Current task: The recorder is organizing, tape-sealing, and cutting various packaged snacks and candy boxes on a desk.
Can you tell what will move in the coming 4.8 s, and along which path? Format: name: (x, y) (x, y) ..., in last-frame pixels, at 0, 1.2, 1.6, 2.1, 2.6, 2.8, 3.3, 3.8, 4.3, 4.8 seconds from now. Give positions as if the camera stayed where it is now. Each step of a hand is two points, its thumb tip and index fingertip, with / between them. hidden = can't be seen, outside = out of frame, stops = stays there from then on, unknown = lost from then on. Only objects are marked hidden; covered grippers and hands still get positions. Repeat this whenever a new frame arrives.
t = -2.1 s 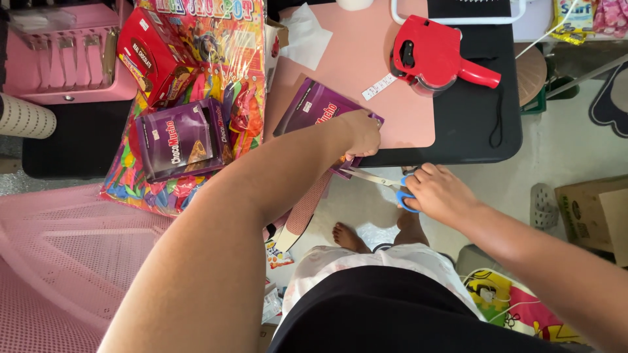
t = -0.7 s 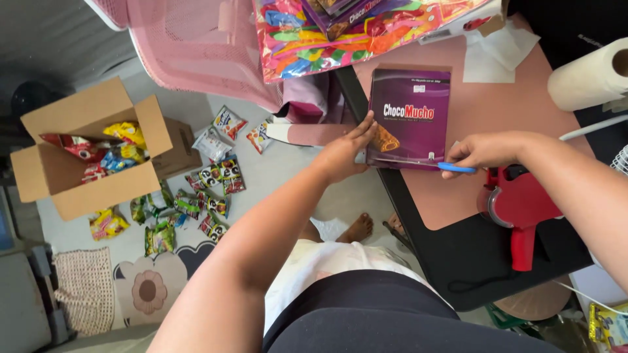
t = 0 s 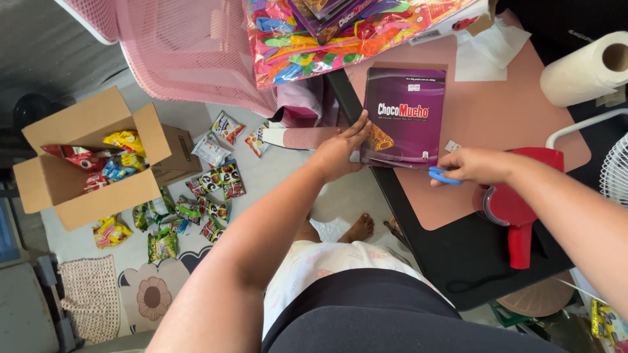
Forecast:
purple ChocoMucho box (full): (403, 116) (415, 129) (415, 129) (418, 125) (409, 139) (412, 136) stops
blue-handled scissors: (424, 172) (426, 187) (423, 189) (405, 200) (353, 206) (351, 194) (359, 180) (363, 178) stops
left hand: (359, 170)/(371, 122) (359, 172)/(382, 126) (358, 172)/(381, 127) (361, 169)/(383, 123) (359, 171)/(369, 137) (356, 166)/(371, 137) (357, 154)/(374, 141) (360, 155)/(375, 143) stops
right hand: (435, 183)/(434, 183) (439, 204)/(438, 203) (437, 201)/(432, 201) (412, 218)/(409, 223) (339, 222)/(345, 236) (330, 212)/(347, 224) (341, 196)/(362, 205) stops

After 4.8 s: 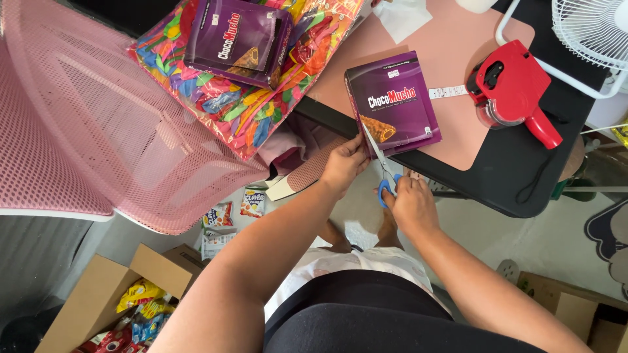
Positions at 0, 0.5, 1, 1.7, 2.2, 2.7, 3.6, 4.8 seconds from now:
blue-handled scissors: (384, 168) (383, 167) (401, 164) (399, 157) (412, 151) (400, 159) (391, 156) (382, 156)
left hand: (366, 150)/(367, 132) (368, 147)/(369, 132) (378, 143)/(370, 139) (389, 145)/(371, 136) (393, 143)/(371, 136) (388, 147)/(371, 140) (381, 150)/(368, 143) (371, 153)/(365, 145)
right hand: (380, 193)/(399, 190) (376, 190)/(397, 193) (417, 169)/(399, 194) (398, 183)/(418, 173) (436, 152)/(411, 184) (404, 185)/(415, 183) (395, 177)/(403, 182) (384, 170)/(382, 184)

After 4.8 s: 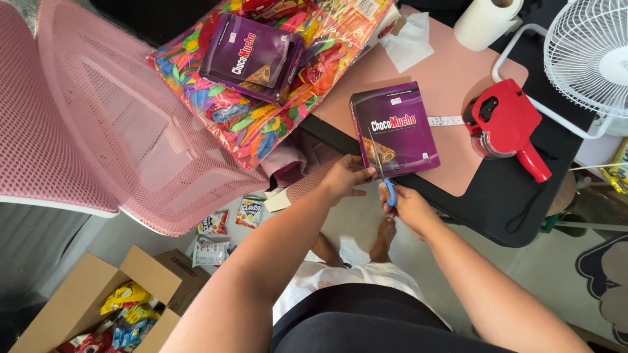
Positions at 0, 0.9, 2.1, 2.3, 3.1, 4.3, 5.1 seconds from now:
blue-handled scissors: (383, 175) (382, 170) (380, 167) (381, 167) (438, 141) (437, 150) (437, 150)
purple ChocoMucho box (nearly empty, torn lid): (252, 58) (252, 58) (252, 58) (252, 58) (252, 58) (238, 52) (231, 53)
left hand: (373, 170)/(366, 163) (375, 171)/(366, 164) (373, 171)/(365, 166) (373, 171)/(366, 164) (372, 175)/(377, 157) (263, 103)/(237, 83) (256, 83)/(229, 46)
right hand: (384, 188)/(381, 201) (383, 184)/(379, 194) (377, 180)/(374, 190) (378, 180)/(376, 192) (457, 154)/(457, 155) (319, 102)/(307, 97) (276, 76)/(273, 72)

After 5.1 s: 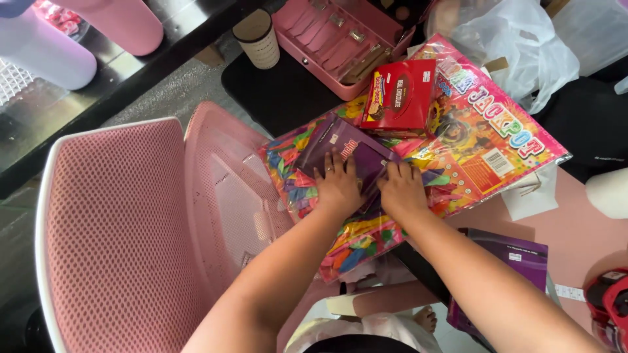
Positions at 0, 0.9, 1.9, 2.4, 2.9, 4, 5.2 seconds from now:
purple ChocoMucho box (full): (500, 279) (500, 279) (500, 279) (500, 279) (500, 279) (500, 279) (512, 321)
purple ChocoMucho box (nearly empty, torn lid): (348, 160) (354, 162) (405, 203) outside outside outside hidden
purple ChocoMucho bar: hidden hidden (379, 172) (618, 350) outside outside outside
purple ChocoMucho bar: hidden hidden (367, 130) (595, 284) outside outside hidden
left hand: (363, 190)/(348, 153) (330, 152)/(325, 145) (371, 146)/(375, 135) (586, 307)/(579, 277) outside outside (521, 332)/(509, 323)
right hand: (385, 189)/(381, 183) (373, 178)/(373, 171) (381, 187)/(382, 171) outside outside outside outside

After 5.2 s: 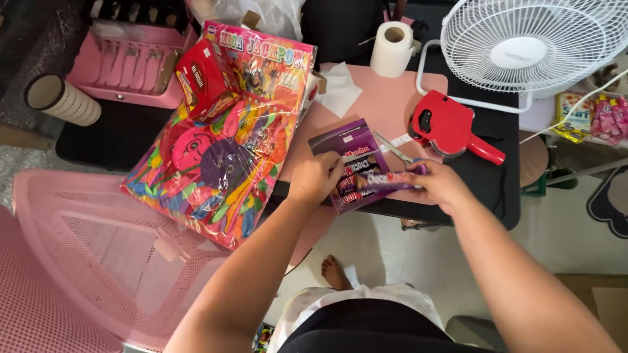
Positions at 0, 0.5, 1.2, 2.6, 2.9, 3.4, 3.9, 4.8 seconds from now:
purple ChocoMucho box (full): (351, 165) (347, 153) (350, 148) (342, 146) (345, 147) (348, 144) (351, 143) (146, 125)
purple ChocoMucho bar: (390, 180) (373, 165) (396, 165) hidden hidden hidden hidden hidden
left hand: (342, 162)/(337, 163) (344, 189)/(337, 187) (343, 176)/(337, 169) (364, 171)/(365, 164) (368, 168)/(365, 161) (380, 158)/(371, 151) (353, 186)/(332, 191) (161, 184)/(155, 194)
right hand: (405, 178)/(405, 173) (379, 149)/(377, 146) (409, 154)/(408, 155) (380, 164)/(380, 156) (382, 164)/(380, 156) (384, 150)/(380, 149) (373, 157)/(369, 136) (179, 141)/(164, 116)

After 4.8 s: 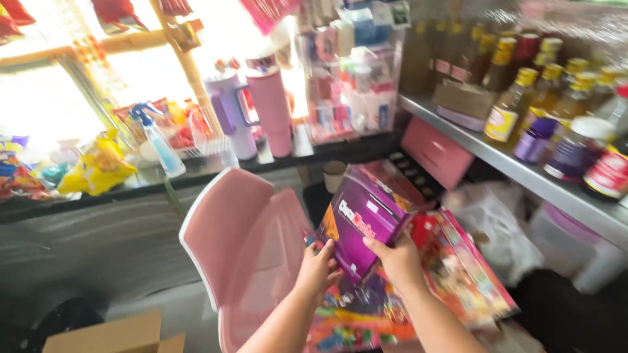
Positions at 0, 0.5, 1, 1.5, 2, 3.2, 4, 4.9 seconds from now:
purple ChocoMucho box (full): (366, 220) (319, 127) (315, 109) (313, 106) (317, 111) stops
red chocolate box: (424, 231) (424, 231) (424, 231) (424, 231) (424, 231) (370, 172) (339, 108) (364, 111)
left hand: (332, 243)/(322, 243) (328, 182)/(312, 159) (314, 153)/(306, 141) (314, 154)/(316, 147) (331, 159)/(332, 153) (354, 200)/(353, 205) (317, 146)/(328, 152) (324, 129)/(307, 118)
right hand: (367, 239)/(375, 223) (318, 156)/(336, 153) (314, 142)/(328, 136) (318, 147)/(321, 140) (344, 166)/(341, 164) (381, 193)/(394, 187) (343, 136)/(354, 109) (386, 139)/(400, 125)

